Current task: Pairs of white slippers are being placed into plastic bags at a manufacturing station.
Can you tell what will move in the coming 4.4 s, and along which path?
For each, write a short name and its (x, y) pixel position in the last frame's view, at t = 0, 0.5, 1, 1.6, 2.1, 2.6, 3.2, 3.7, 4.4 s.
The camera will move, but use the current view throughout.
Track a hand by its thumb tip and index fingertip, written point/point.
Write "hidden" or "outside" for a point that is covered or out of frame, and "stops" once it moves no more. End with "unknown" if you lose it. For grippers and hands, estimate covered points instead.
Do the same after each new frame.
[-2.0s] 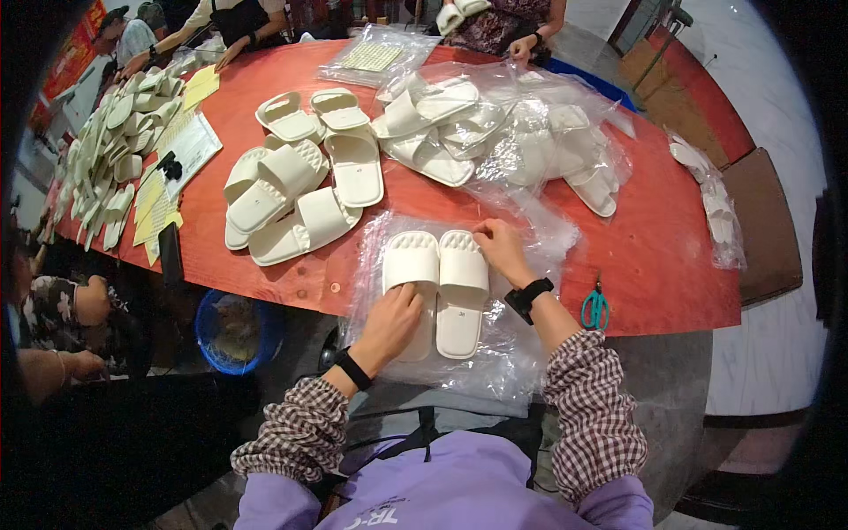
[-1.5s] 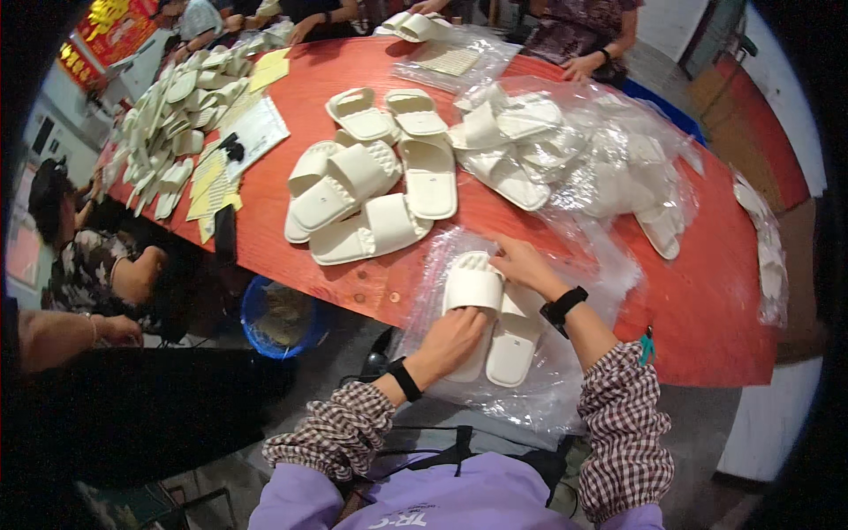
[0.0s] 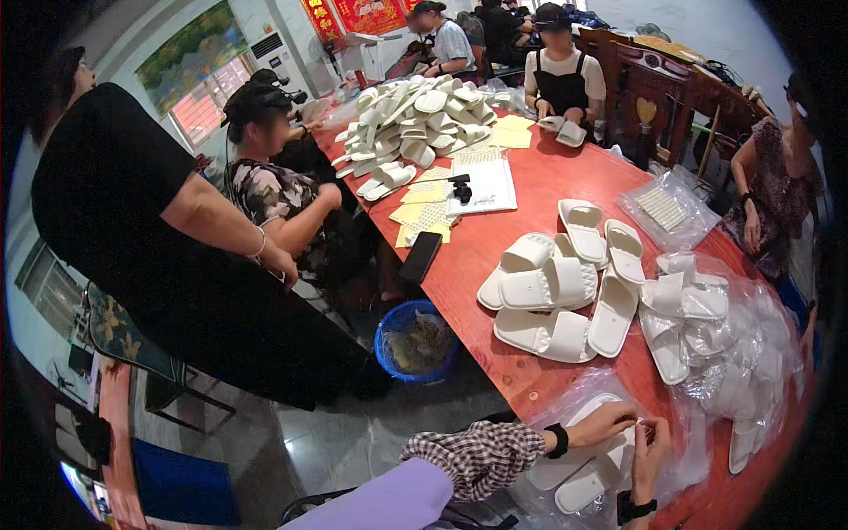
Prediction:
white slipper: (599, 474) (599, 474) (599, 474) (599, 474) (599, 474) (599, 474) (599, 474) (599, 474) (616, 456)
left hand: (632, 424)/(633, 418) (644, 409)/(641, 408) (640, 410)/(638, 407) (636, 418)/(636, 412) (635, 418)/(633, 414) (631, 421)/(632, 415) (633, 423)/(632, 417) (633, 417)/(641, 400) (580, 487)/(602, 462)
right hand: (638, 431)/(643, 427) (657, 427)/(656, 421) (663, 424)/(664, 414) (648, 421)/(650, 419) (644, 422)/(646, 421) (639, 424)/(643, 426) (637, 425)/(639, 426) (641, 421)/(642, 421) (623, 486)/(644, 465)

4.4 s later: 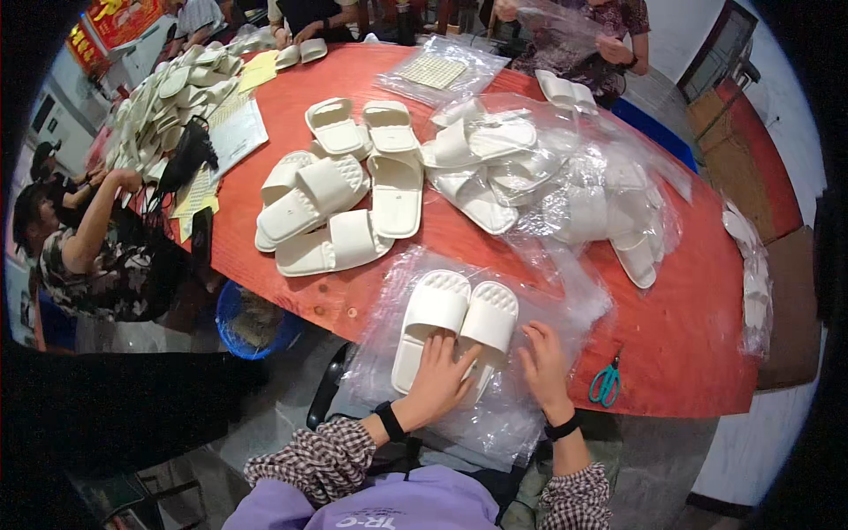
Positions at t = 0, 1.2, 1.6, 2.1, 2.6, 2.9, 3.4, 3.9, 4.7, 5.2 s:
white slipper: (431, 322) (277, 221) stops
white slipper: (485, 334) (367, 240) stops
pair of white slippers: (592, 205) (592, 205) (592, 205) (592, 205) (562, 221) (591, 299) (472, 364) (484, 336) (488, 348) (501, 340)
clear plastic bag: (583, 212) (583, 212) (583, 212) (590, 205) (578, 193) (620, 258) (468, 347) (477, 345) (472, 354) (471, 348)
left hand: (471, 378)/(477, 345) (454, 356)/(474, 329) (452, 347)/(470, 317) unknown
right hand: (519, 356)/(529, 327) (485, 385)/(518, 328) (507, 374)/(521, 327) (552, 221)/(550, 214) (625, 118)/(608, 113) (743, 172)/(715, 80) (543, 286)/(500, 257) (542, 387)/(536, 382) (537, 383)/(532, 382) (560, 366)/(573, 358)

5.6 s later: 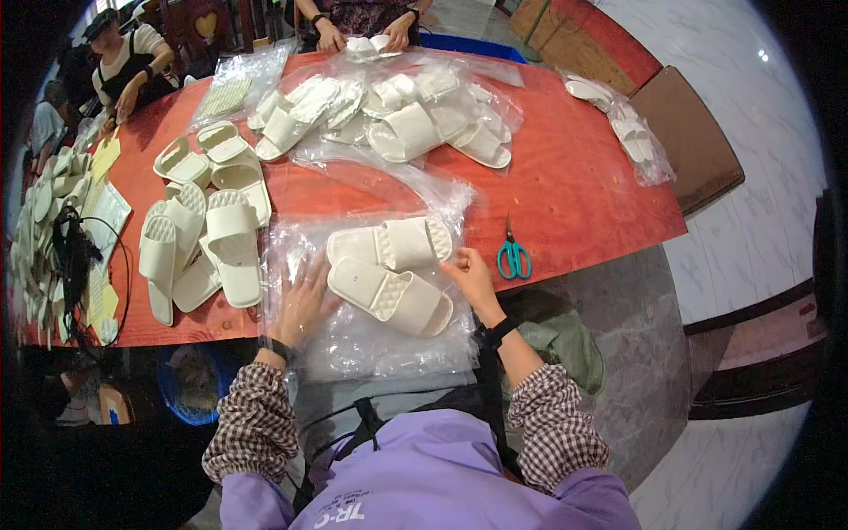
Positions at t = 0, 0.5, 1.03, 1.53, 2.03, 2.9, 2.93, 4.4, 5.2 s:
pair of white slippers: (391, 272) (379, 268) (383, 273) (387, 271) (387, 271) (385, 269) (384, 269) (200, 300) (358, 285)
left hand: (341, 300)/(328, 261) (334, 299)/(320, 266) (337, 300)/(324, 265) (249, 299)/(258, 288) (309, 346)/(311, 350) (363, 314)/(393, 289) (374, 313)/(404, 288) (199, 314)/(202, 305) (366, 322)/(364, 288)
right hand: (445, 264)/(454, 255) (434, 259)/(439, 246) (438, 265)/(439, 258) (447, 267)/(469, 227) (426, 277)/(440, 236) (419, 294)/(429, 252) (417, 295)/(427, 253) (405, 299)/(428, 245) (409, 298)/(429, 246)

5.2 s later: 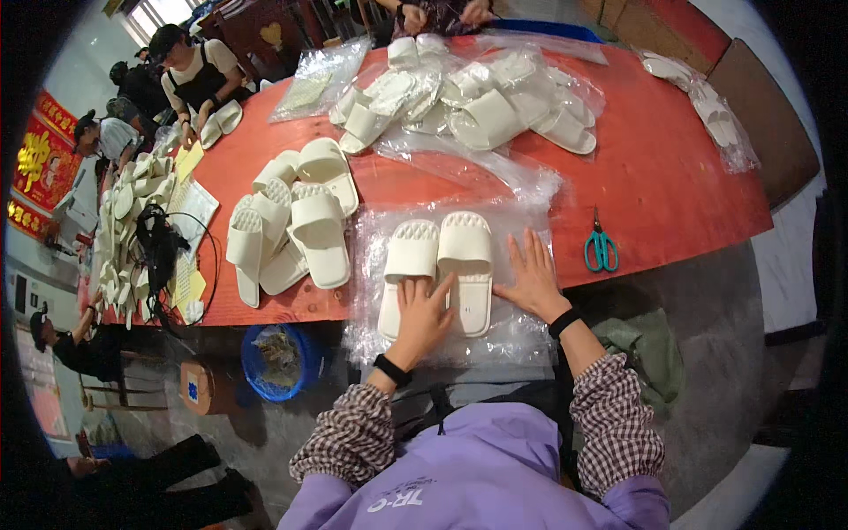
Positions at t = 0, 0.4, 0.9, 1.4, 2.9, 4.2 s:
left hand: (447, 310)/(446, 277) (410, 326)/(404, 297) (440, 341)/(421, 296) (442, 342)/(421, 300) (441, 334)/(464, 305) (471, 325)/(471, 294)
right hand: (492, 288)/(513, 235) (507, 286)/(519, 235) (541, 278)/(538, 262) (557, 207)/(554, 205) (554, 206)/(555, 207) (659, 261)/(648, 250)

